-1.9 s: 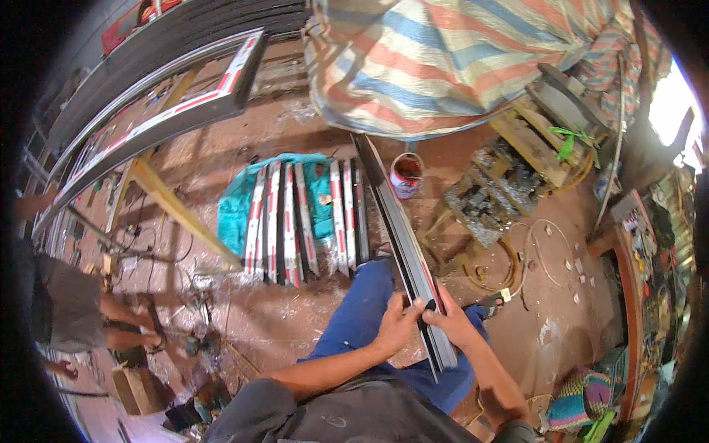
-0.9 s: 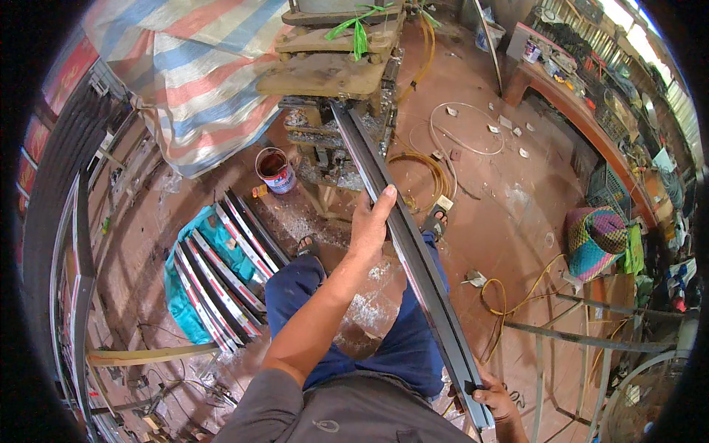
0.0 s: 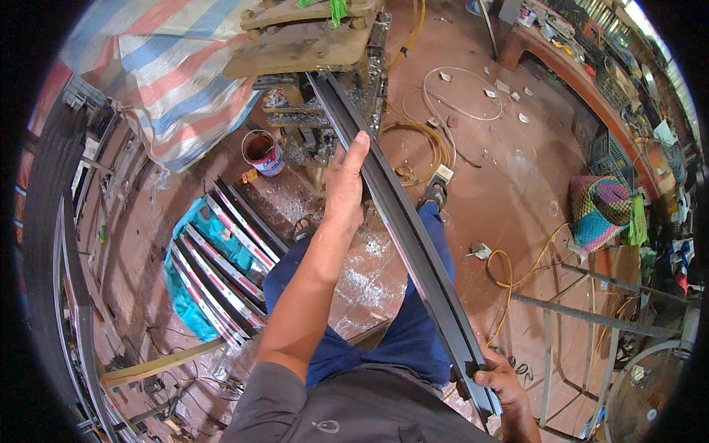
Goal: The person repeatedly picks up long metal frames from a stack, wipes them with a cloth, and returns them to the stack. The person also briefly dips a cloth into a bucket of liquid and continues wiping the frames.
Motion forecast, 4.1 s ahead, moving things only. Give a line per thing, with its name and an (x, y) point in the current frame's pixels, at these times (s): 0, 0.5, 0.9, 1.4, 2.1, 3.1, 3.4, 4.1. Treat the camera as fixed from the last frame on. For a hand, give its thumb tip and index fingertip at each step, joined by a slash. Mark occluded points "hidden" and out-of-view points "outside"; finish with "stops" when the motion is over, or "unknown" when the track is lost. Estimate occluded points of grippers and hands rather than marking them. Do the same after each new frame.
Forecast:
long dark metal frame profile with white-red film: (403, 227) (406, 226) (408, 226) (411, 236) (420, 245) (496, 312) (466, 274) (425, 256)
left hand: (362, 136)/(368, 138) (362, 135)/(367, 137) (360, 134)/(368, 144) (364, 133)/(369, 135) (347, 296)/(353, 292) (476, 363)/(486, 321) (481, 346)/(476, 336) (417, 226)/(424, 231)
right hand: (476, 380)/(467, 341) (480, 378)/(469, 337) (478, 377)/(468, 338) (480, 372)/(466, 328) (477, 358)/(463, 335) (517, 340)/(470, 319) (452, 379)/(430, 346) (476, 394)/(465, 356)

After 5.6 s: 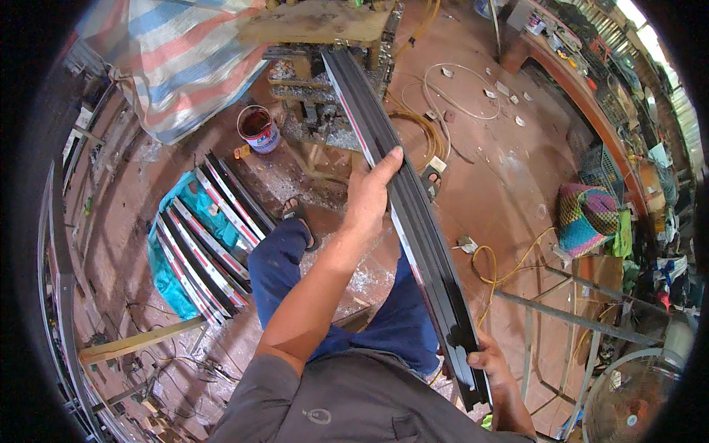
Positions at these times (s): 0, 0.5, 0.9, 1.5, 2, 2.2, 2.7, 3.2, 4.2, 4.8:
long dark metal frame profile with white-red film: (412, 216) (408, 197) (405, 194) (405, 197) (415, 228) (418, 237) (416, 242) (392, 283) (189, 263) (198, 259)
left hand: (396, 147)/(401, 157) (396, 145)/(400, 155) (395, 144)/(400, 153) (396, 144)/(398, 150) (366, 213)/(385, 218) (341, 274)/(352, 280) (352, 283)/(354, 286) (377, 305)/(383, 307) (215, 282)/(208, 290) (225, 287)/(199, 283)
right hand: (469, 359)/(450, 321) (468, 361)/(456, 317) (468, 359)/(454, 321) (467, 352)/(450, 334) (471, 347)/(452, 317) (472, 347)/(452, 310) (475, 345)/(457, 320) (456, 378)/(450, 352) (372, 261)/(374, 260) (364, 267)/(369, 266)

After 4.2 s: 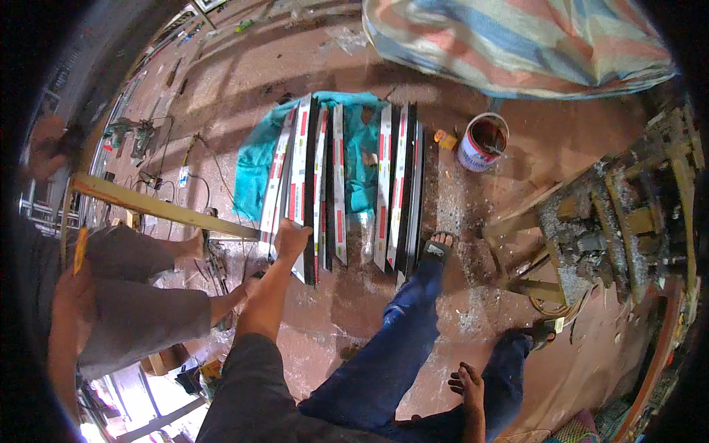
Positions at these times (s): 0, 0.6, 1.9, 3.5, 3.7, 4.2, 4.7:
long dark metal frame profile with white-red film: (300, 185) (311, 185) stops
long dark metal frame profile with white-red film: (385, 188) (385, 188) (377, 196) outside outside outside outside
left hand: (308, 231)/(292, 227) (308, 236)/(288, 207) (367, 240)/(361, 241) (505, 408)/(498, 403) (567, 429)/(565, 419) (600, 405)/(594, 394) (615, 384)/(607, 374)
right hand: (463, 370)/(461, 365) (454, 371)/(454, 367) (452, 371)/(451, 366) outside outside outside outside

